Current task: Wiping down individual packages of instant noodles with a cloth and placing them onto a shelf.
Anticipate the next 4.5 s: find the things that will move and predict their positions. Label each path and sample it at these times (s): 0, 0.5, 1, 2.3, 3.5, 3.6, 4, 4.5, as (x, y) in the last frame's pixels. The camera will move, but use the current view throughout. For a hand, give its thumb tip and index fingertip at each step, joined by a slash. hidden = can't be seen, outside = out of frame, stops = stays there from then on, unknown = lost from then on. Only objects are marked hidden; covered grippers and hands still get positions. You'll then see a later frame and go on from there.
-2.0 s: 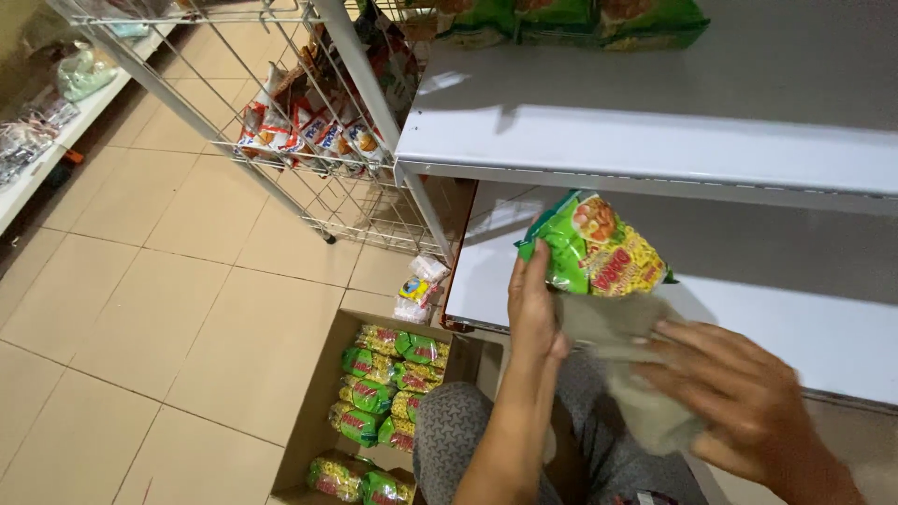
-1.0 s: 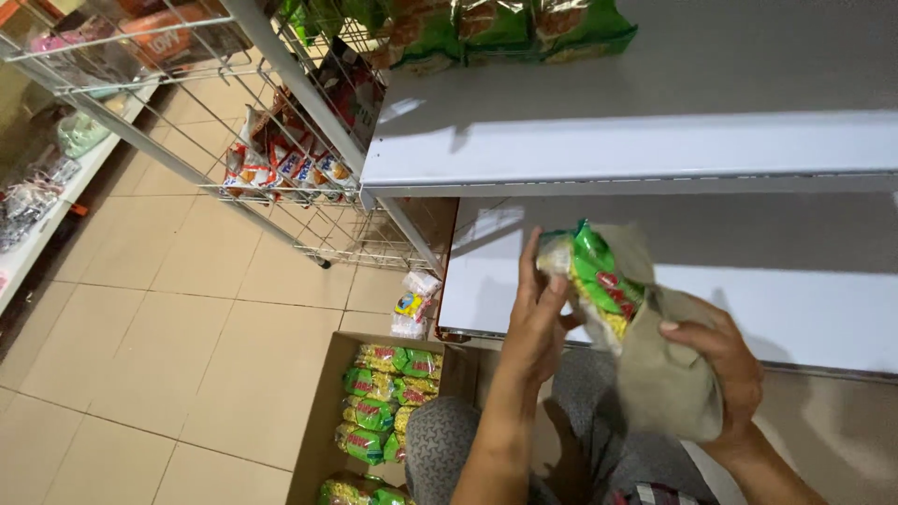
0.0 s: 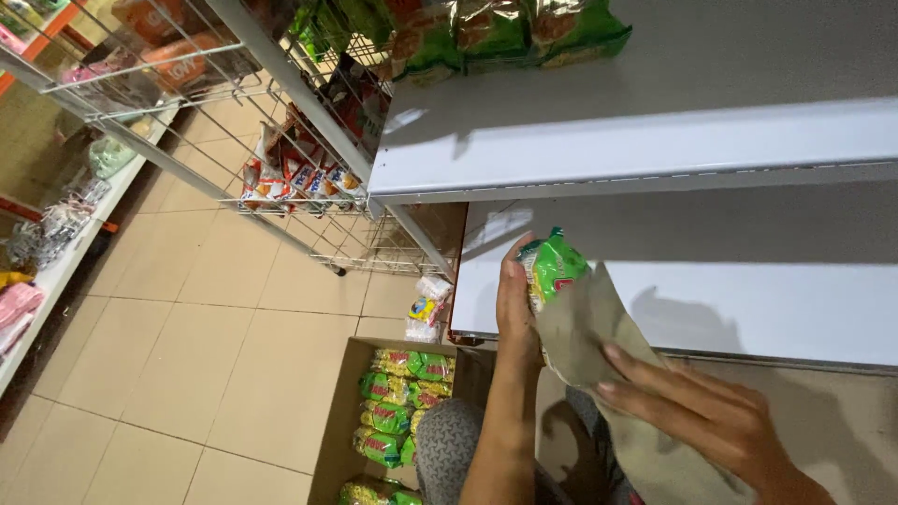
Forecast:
grey-green cloth: (617, 372) (591, 334) (592, 280) (577, 312) (592, 310) (586, 318) (579, 296) (650, 392)
green and yellow noodle packet: (557, 274) (550, 280) (543, 287) (625, 255) (630, 263) (628, 261) (625, 261) (579, 284)
left hand: (511, 267)/(534, 239) (508, 266)/(531, 238) (533, 258)/(526, 226) (555, 289)/(536, 274) (557, 284)/(563, 270) (556, 287)/(557, 273) (559, 275)/(561, 289) (507, 257)/(517, 267)
right hand: (634, 405)/(610, 391) (574, 378)/(557, 310) (578, 308)/(573, 262) (586, 334)/(566, 294) (581, 338)/(574, 300) (612, 308)/(574, 294) (569, 324)/(556, 291) (636, 405)/(644, 373)

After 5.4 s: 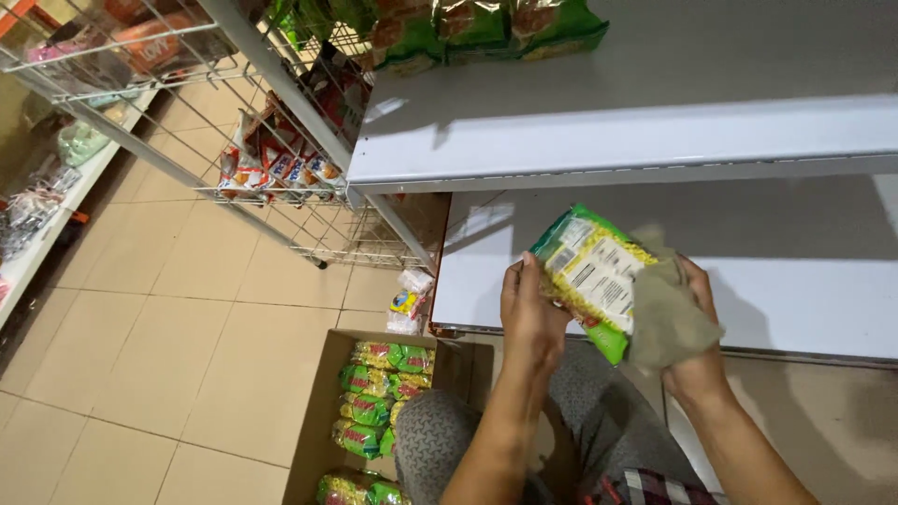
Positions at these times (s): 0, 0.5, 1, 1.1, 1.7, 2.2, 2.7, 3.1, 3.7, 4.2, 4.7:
grey-green cloth: (666, 311) (722, 337) (690, 338) (717, 318) (627, 383) (576, 332) (714, 350) (747, 360) (709, 282) (607, 339) (555, 276)
green and yellow noodle packet: (596, 278) (634, 313) (586, 317) (579, 321) (550, 293) (537, 296) (623, 302) (581, 295) (609, 294) (550, 263) (587, 244)
left hand: (528, 252)/(537, 265) (599, 310)/(579, 249) (538, 262)/(552, 281) (541, 260)/(552, 283) (534, 262)/(537, 274) (522, 262)/(527, 281) (544, 291)/(549, 253) (569, 284)/(551, 254) (611, 292)/(585, 249) (516, 248)/(522, 250) (528, 259)/(540, 250)
right hand: (634, 309)/(648, 280) (632, 321)/(645, 286) (605, 345)/(610, 303) (623, 335)/(627, 289) (693, 402)/(618, 371) (602, 363)/(569, 293) (684, 343)/(701, 305) (715, 344)/(741, 322) (672, 274)/(696, 234) (652, 385)/(598, 355) (554, 323)/(536, 271)

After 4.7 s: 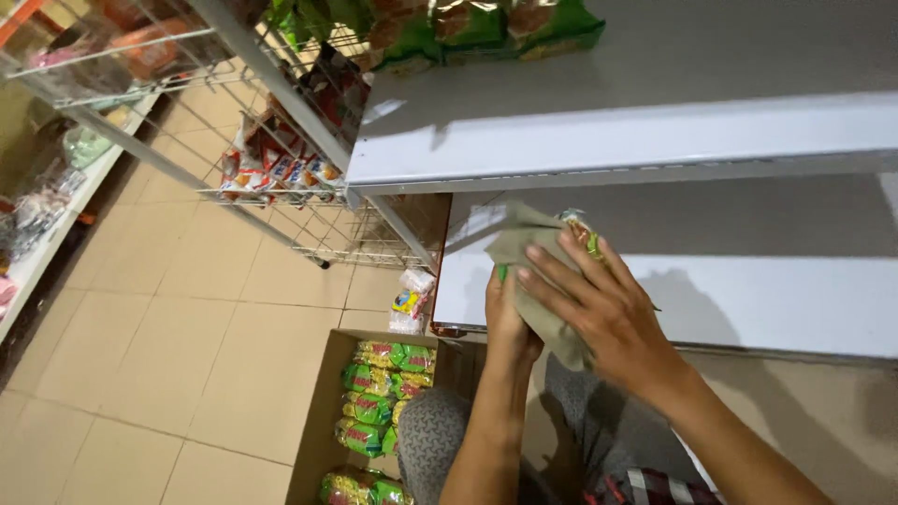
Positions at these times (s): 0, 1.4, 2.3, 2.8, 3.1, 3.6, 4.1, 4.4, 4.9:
grey-green cloth: (540, 281) (608, 348) (562, 297) (723, 359) (606, 335) (666, 341) (675, 384) (751, 331) (661, 346)
green and yellow noodle packet: (575, 245) (568, 267) (623, 271) (589, 293) (560, 285) (615, 277) (599, 299) (574, 278) (572, 289)
left hand: (517, 262)/(529, 252) (528, 265)/(541, 274) (557, 271)/(575, 263) (529, 257)/(550, 242) (507, 262)/(535, 245) (536, 256)/(570, 252) (567, 284)/(558, 254) (543, 275)/(535, 259) (566, 287)/(538, 242)
right hand: (539, 328)/(521, 275) (632, 364)/(619, 356) (588, 320)/(550, 297) (696, 359)/(720, 310) (588, 377)/(579, 316) (656, 325)/(670, 289) (654, 373)/(647, 326) (702, 346)/(726, 302) (644, 356)/(650, 329)

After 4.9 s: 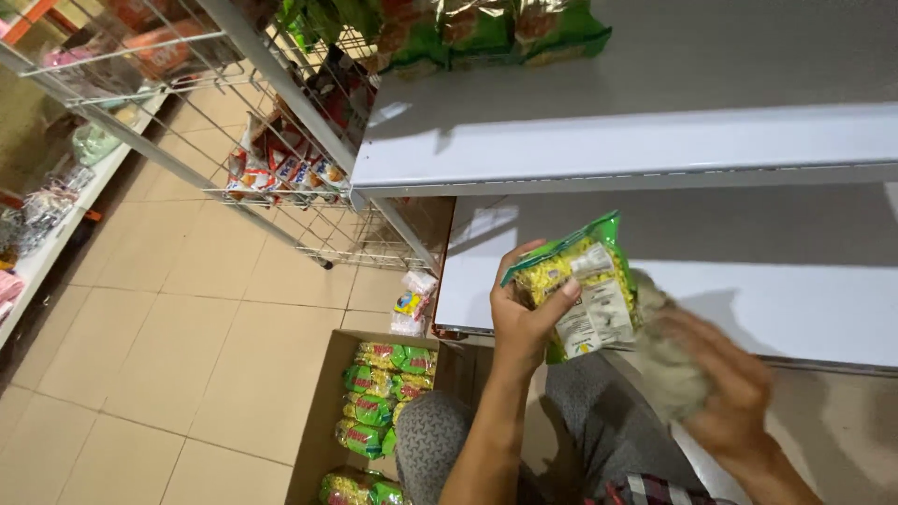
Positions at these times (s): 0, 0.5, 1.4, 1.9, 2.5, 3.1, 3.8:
grey-green cloth: (666, 351) (648, 277) (610, 353) (540, 312) (541, 315) (671, 365) (676, 381)
green and yellow noodle packet: (578, 292) (586, 298) (564, 267) (582, 264) (579, 263) (545, 299) (625, 278)
left hand: (572, 290)/(545, 245) (606, 311)/(575, 262) (533, 255)/(531, 249) (520, 262)/(526, 247) (514, 283)/(534, 271) (468, 271)/(505, 273) (553, 307)/(544, 279)
right hand: (649, 361)/(656, 333) (630, 272)/(639, 257) (641, 393)/(611, 353) (582, 353)/(538, 325) (565, 334)/(518, 310) (639, 356)/(629, 310) (680, 303)/(684, 280)

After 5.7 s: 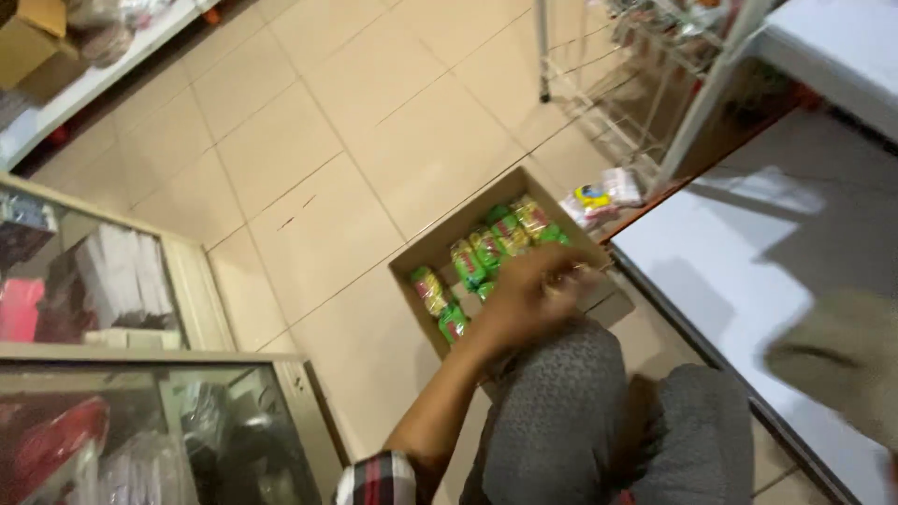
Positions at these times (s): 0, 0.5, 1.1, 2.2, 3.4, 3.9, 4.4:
grey-green cloth: (839, 358) (461, 344) (432, 355) outside outside outside outside
green and yellow noodle packet: (453, 324) (453, 324) (407, 330) outside outside outside outside
left hand: (588, 282)/(599, 260) (430, 351)/(408, 330) (413, 342)/(401, 323) unknown
right hand: (793, 352)/(814, 307) (461, 344)/(446, 330) (449, 349)/(425, 313) outside outside outside outside

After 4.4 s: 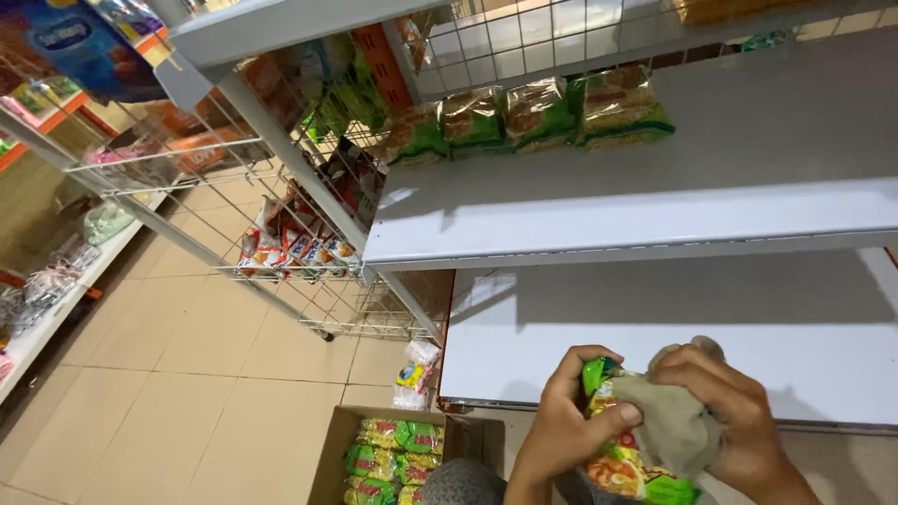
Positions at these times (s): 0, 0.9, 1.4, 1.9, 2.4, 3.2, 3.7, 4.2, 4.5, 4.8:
grey-green cloth: (671, 418) (677, 426) (677, 412) (682, 406) (656, 443) (637, 401) (641, 408) (667, 391) (644, 386) (639, 406)
green and yellow noodle packet: (627, 442) (611, 406) (620, 425) (628, 423) (596, 402) (584, 386) (595, 392) (608, 387) (600, 390) (591, 394)
left hand: (635, 414)/(618, 358) (618, 397)/(610, 377) (607, 386)/(596, 376) (611, 391)/(604, 373) (609, 386)/(600, 382) (582, 367)/(583, 375) (581, 363)/(586, 380) (580, 358)/(578, 383) (581, 359)/(582, 380) (573, 358)/(577, 381)
right hand: (640, 430)/(649, 396) (653, 445)/(650, 393) (658, 438)/(642, 357) (656, 416)/(662, 359) (638, 443)/(623, 391) (610, 438)/(600, 401) (616, 408)/(615, 388) (632, 422)/(651, 364) (618, 407)/(624, 385) (609, 466)/(609, 404)

